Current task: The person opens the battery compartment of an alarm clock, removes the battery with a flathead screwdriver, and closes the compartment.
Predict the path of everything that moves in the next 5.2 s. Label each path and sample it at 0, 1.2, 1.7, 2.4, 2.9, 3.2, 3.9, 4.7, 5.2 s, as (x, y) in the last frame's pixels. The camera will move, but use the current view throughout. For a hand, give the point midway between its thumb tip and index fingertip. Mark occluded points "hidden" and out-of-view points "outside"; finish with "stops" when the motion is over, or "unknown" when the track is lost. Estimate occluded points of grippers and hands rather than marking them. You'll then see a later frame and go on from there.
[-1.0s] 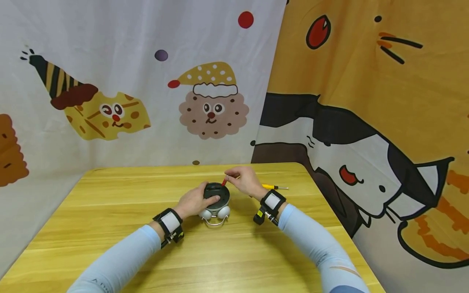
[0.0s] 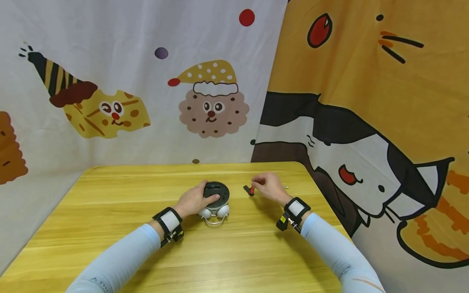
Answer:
small red battery: (252, 190) (258, 199) (259, 199) (259, 199) hidden hidden hidden hidden hidden
black battery compartment cover: (248, 190) (248, 190) (248, 190) (248, 190) (246, 188) (247, 189) (244, 189) (238, 186) (230, 182)
right hand: (255, 183) (262, 195) (261, 195) (255, 189) (251, 191) (253, 193) (250, 192) (242, 185) (232, 180)

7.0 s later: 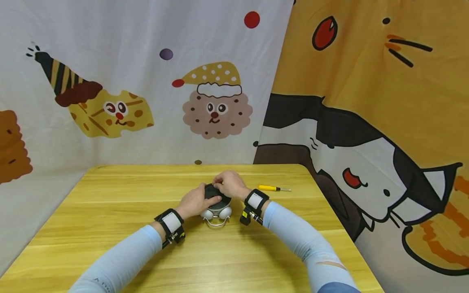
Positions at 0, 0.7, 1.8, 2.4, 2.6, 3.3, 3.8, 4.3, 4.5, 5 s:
left hand: (215, 194) (215, 195) (215, 193) (217, 199) (218, 209) (212, 213) stops
right hand: (215, 186) (215, 187) (221, 189) (229, 202) (229, 206) (228, 211) stops

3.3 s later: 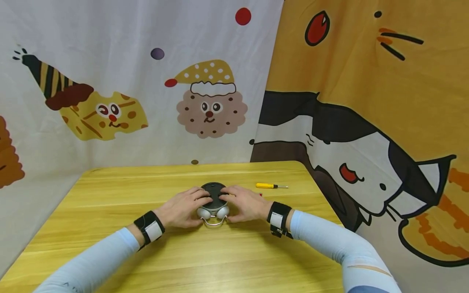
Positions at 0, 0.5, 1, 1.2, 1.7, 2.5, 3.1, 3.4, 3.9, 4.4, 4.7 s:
left hand: (209, 213) (209, 212) (209, 211) (209, 211) (209, 210) (211, 204) (209, 202) (209, 203) (210, 200) (212, 193) (211, 190)
right hand: (225, 210) (224, 210) (223, 211) (223, 211) (223, 209) (225, 205) (224, 200) (221, 205) (223, 199) (224, 193) (224, 191)

